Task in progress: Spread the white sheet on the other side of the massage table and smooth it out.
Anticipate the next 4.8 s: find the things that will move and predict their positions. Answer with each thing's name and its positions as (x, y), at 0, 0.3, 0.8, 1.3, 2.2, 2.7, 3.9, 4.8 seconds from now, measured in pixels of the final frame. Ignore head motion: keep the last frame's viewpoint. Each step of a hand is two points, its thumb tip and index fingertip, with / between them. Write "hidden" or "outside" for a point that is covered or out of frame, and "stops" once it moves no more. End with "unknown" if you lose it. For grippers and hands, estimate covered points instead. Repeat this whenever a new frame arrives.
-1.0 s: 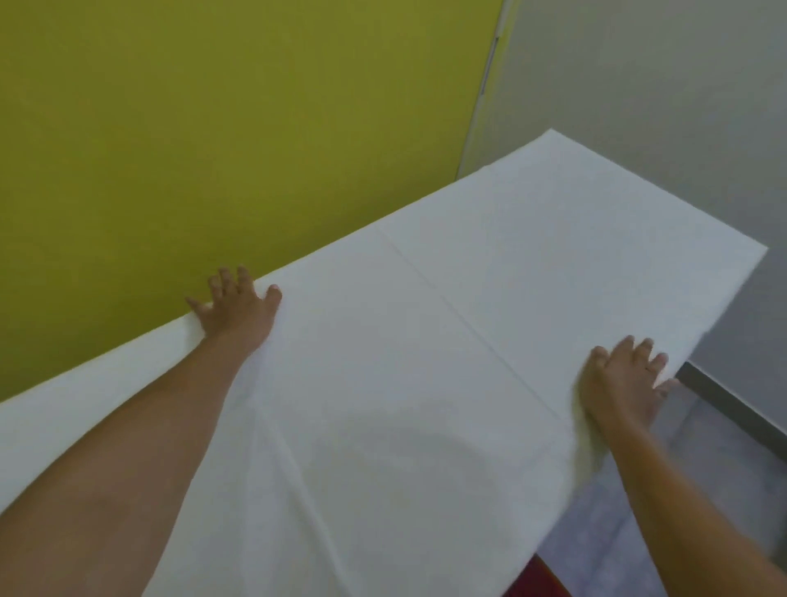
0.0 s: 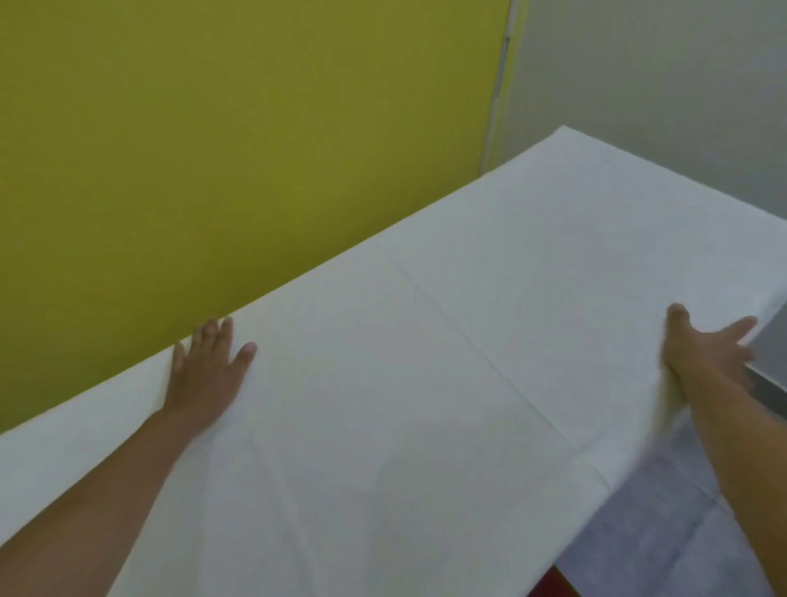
white sheet: (418, 388) (381, 399) (346, 456) (307, 517) (294, 526) (325, 461) (290, 518) (344, 591)
left hand: (249, 345)/(225, 319) (177, 446)/(155, 407) (45, 530)/(7, 498) outside/(13, 589) outside/(29, 554) (10, 460)/outside outside outside
right hand: (675, 308)/(753, 326) (558, 343)/(588, 324) outside outside/(416, 558) outside/(178, 571) (113, 567)/(160, 486) outside/(317, 541) outside

